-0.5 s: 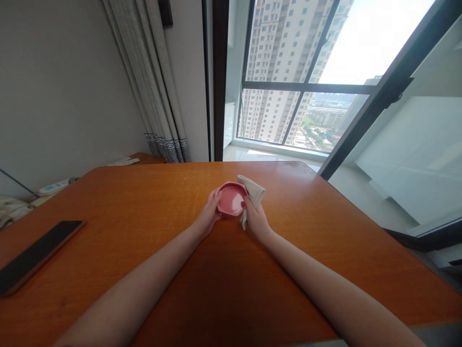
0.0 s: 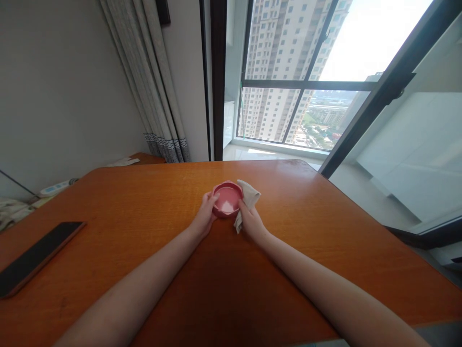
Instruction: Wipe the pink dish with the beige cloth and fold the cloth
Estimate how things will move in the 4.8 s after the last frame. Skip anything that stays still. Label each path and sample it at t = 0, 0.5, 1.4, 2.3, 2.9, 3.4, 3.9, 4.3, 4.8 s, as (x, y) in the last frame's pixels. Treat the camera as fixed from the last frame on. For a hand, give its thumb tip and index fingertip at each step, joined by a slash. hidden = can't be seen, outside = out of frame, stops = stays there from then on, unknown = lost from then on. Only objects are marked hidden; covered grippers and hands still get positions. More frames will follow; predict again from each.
beige cloth: (248, 199) (249, 197) (246, 196) (249, 194) (252, 189) (253, 190) (244, 203) (250, 195) (252, 195)
right hand: (239, 198)/(239, 186) (241, 195)/(240, 184) (239, 195)/(234, 188) (242, 193)/(235, 187) (246, 190)/(239, 184) (246, 191)/(241, 183) stops

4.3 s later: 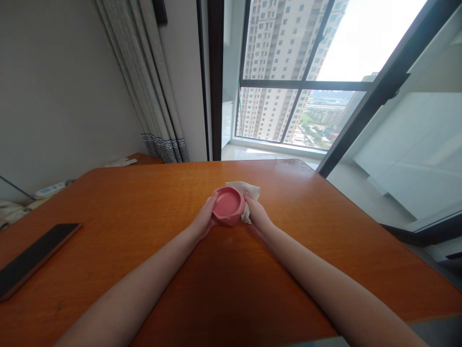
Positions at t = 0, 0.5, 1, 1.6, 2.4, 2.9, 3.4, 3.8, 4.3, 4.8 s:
pink dish: (227, 206) (228, 203) (225, 202) (224, 202) (212, 190) (250, 193) (282, 188) stops
beige cloth: (248, 195) (249, 195) (248, 198) (247, 197) (227, 220) (227, 228) (224, 222) (223, 221) (223, 222) (215, 210)
left hand: (218, 192)/(225, 192) (217, 194)/(220, 193) (216, 193)/(217, 191) (217, 195)/(218, 194) (202, 191)/(202, 186) (234, 207)/(234, 200) (242, 235)/(239, 234) (240, 237)/(239, 236) (235, 223)/(234, 225) (207, 195)/(198, 184)
right hand: (242, 191)/(237, 191) (241, 193)/(237, 190) (239, 194)/(235, 190) (241, 193)/(237, 190) (234, 197)/(230, 206) (260, 186)/(255, 179) (295, 183)/(293, 179) (295, 184)/(290, 180) (299, 181)/(301, 176) (221, 232)/(216, 217)

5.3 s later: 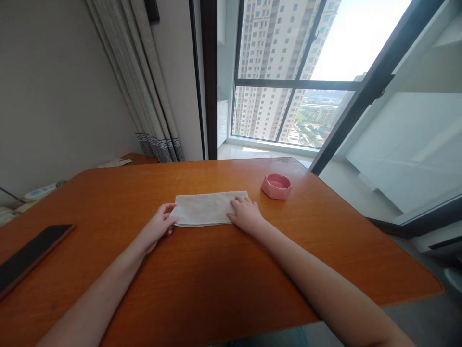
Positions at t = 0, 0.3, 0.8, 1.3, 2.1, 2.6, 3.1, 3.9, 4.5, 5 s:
pink dish: (276, 186) (276, 186) (276, 186) (276, 186) (276, 186) (276, 186) (276, 186) (276, 186) (276, 186) (263, 184)
beige cloth: (209, 209) (209, 209) (205, 209) (202, 210) (210, 209) (289, 222) (296, 223) stops
left hand: (181, 217)/(177, 208) (179, 217)/(176, 209) (176, 216)/(177, 209) (170, 217)/(174, 214) (233, 233)/(230, 237) (240, 238)/(233, 244) (225, 224)/(233, 223) (223, 232)/(231, 228) (226, 220)/(225, 220) (222, 213)/(221, 210)
right hand: (227, 214)/(230, 205) (226, 213)/(231, 200) (236, 207)/(239, 195) (232, 212)/(233, 204) (222, 215)/(218, 213) (299, 231)/(289, 216) (220, 229)/(203, 216) (223, 231)/(204, 218) (232, 205)/(231, 197) (257, 191)/(260, 192)

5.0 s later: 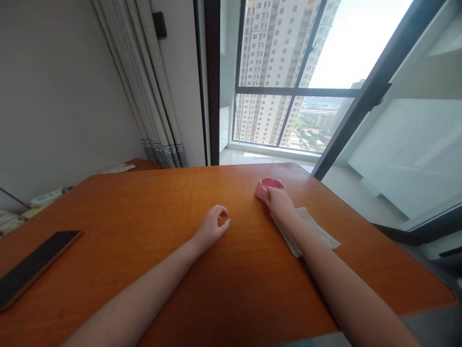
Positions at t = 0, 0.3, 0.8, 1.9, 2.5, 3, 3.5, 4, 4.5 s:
pink dish: (269, 190) (219, 208) (148, 196) (145, 202) stops
beige cloth: (309, 231) (309, 231) (309, 231) (239, 244) (170, 244) (122, 241) (112, 246) stops
left hand: (229, 218)/(228, 215) (214, 228)/(214, 220) (160, 207)/(148, 207) (210, 230)/(213, 224) (172, 247)/(172, 236) (137, 242)/(141, 236) (226, 214)/(231, 208) (224, 220)/(228, 216) (224, 220)/(228, 217)
right hand: (263, 196)/(266, 197) (223, 225)/(224, 226) (242, 207)/(241, 206) (232, 214)/(232, 221) (240, 206)/(240, 211) (238, 206)/(238, 210) (227, 210)/(219, 199) (224, 215)/(215, 208) (224, 215)/(215, 208)

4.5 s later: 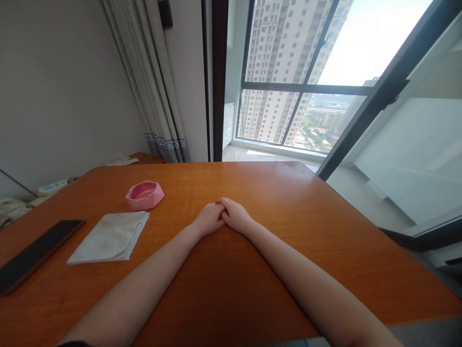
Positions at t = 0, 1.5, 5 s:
pink dish: (144, 196) (189, 191) (208, 196)
beige cloth: (112, 237) (112, 237) (208, 215)
left hand: (224, 217)/(228, 213) (200, 202)/(195, 203) (198, 196)/(202, 192)
right hand: (224, 212)/(215, 205) (232, 193)/(229, 188) (207, 220)/(209, 222)

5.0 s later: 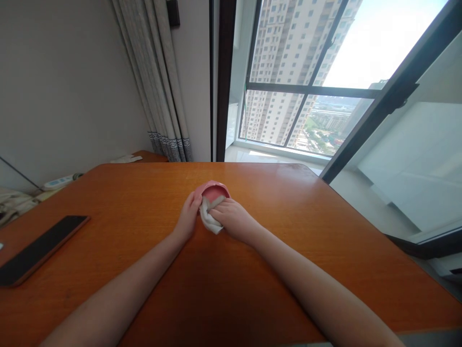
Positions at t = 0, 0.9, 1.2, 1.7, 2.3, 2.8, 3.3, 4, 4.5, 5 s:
pink dish: (212, 196) (214, 194) (209, 198) (208, 196) (202, 194) (207, 194) (210, 194) (206, 197) stops
beige cloth: (211, 215) (215, 220) (210, 225) (209, 221) (207, 218) (210, 218) (211, 216) (214, 220) stops
left hand: (202, 196)/(206, 191) (213, 205)/(202, 185) (206, 201)/(203, 185) (205, 199)/(204, 191) (201, 196)/(200, 189) (202, 197)/(200, 188) (202, 197)/(199, 188) (206, 201)/(199, 183) (206, 203)/(201, 184) (206, 200)/(197, 181)

